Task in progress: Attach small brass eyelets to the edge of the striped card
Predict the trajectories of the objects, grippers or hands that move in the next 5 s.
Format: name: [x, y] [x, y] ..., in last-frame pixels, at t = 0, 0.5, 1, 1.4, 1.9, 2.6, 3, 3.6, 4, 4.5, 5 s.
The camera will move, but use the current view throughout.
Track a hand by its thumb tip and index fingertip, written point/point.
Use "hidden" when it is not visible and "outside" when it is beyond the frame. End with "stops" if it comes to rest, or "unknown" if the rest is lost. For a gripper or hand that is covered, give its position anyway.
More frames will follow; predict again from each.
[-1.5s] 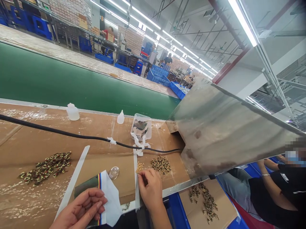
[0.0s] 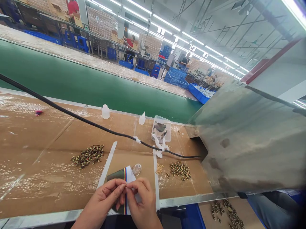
left hand: [126, 185]/[131, 186] [126, 186]/[132, 186] [126, 188]/[132, 186] [127, 189]/[132, 185] [126, 190]/[132, 185] [127, 188]/[132, 187] [129, 188]/[133, 188] stops

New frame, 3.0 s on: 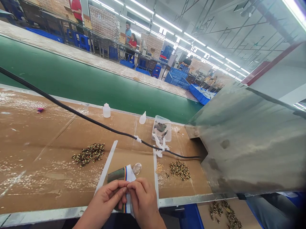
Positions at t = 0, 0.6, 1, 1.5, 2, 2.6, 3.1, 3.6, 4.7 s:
small dark brass fitting: [127, 187] [128, 187] [128, 187] [129, 187] [129, 187] [118, 185] hidden hidden hidden
left hand: [129, 187]/[133, 186] [129, 186]/[133, 185] [129, 188]/[132, 186] [129, 188]/[132, 187] [130, 188]/[133, 187] [116, 184]/[119, 183] [83, 167]/[83, 167] [86, 166]/[86, 166] unknown
right hand: [132, 190]/[128, 190] [133, 190]/[129, 189] [133, 190]/[129, 189] [134, 189]/[129, 191] [134, 188]/[131, 189] [140, 184]/[136, 188] [141, 183]/[138, 187] [141, 177]/[139, 182] [142, 179]/[139, 183]

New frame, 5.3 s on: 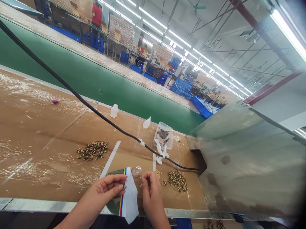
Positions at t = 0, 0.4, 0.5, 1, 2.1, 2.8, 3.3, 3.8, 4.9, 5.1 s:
small dark brass fitting: [124, 183] [122, 186] [122, 187] [122, 186] [123, 188] [122, 192] [122, 194] [122, 195] stops
left hand: [126, 185]/[127, 181] [124, 184]/[124, 186] [123, 184]/[123, 186] [124, 184]/[123, 186] [125, 187]/[124, 187] [125, 190]/[123, 191] [125, 190]/[123, 191] [125, 190]/[123, 191] [124, 192]/[123, 195] [124, 192]/[123, 194]
right hand: [145, 178]/[142, 182] [146, 173]/[142, 175] [145, 173]/[142, 176] [144, 173]/[141, 177] [134, 186]/[131, 191] [129, 191]/[126, 195] [129, 193]/[125, 198] [128, 195]/[124, 199] [125, 200]/[122, 200] [125, 200]/[122, 201]

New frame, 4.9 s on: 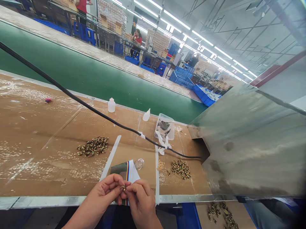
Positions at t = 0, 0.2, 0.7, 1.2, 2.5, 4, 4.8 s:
right hand: [129, 192]/[126, 192] [129, 191]/[127, 192] [131, 191]/[128, 192] [163, 175]/[162, 176] [159, 167]/[158, 156] [149, 163]/[155, 151] [147, 160]/[155, 149]

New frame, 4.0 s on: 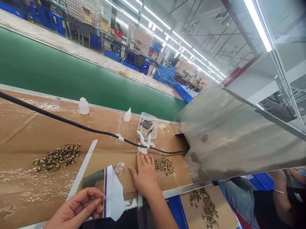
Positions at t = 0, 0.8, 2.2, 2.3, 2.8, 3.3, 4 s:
right hand: [131, 167]/[138, 153] [129, 164]/[138, 150] [140, 169]/[137, 164] [141, 170]/[137, 167] [140, 173]/[145, 159] [125, 175]/[133, 158] [150, 178]/[148, 172]

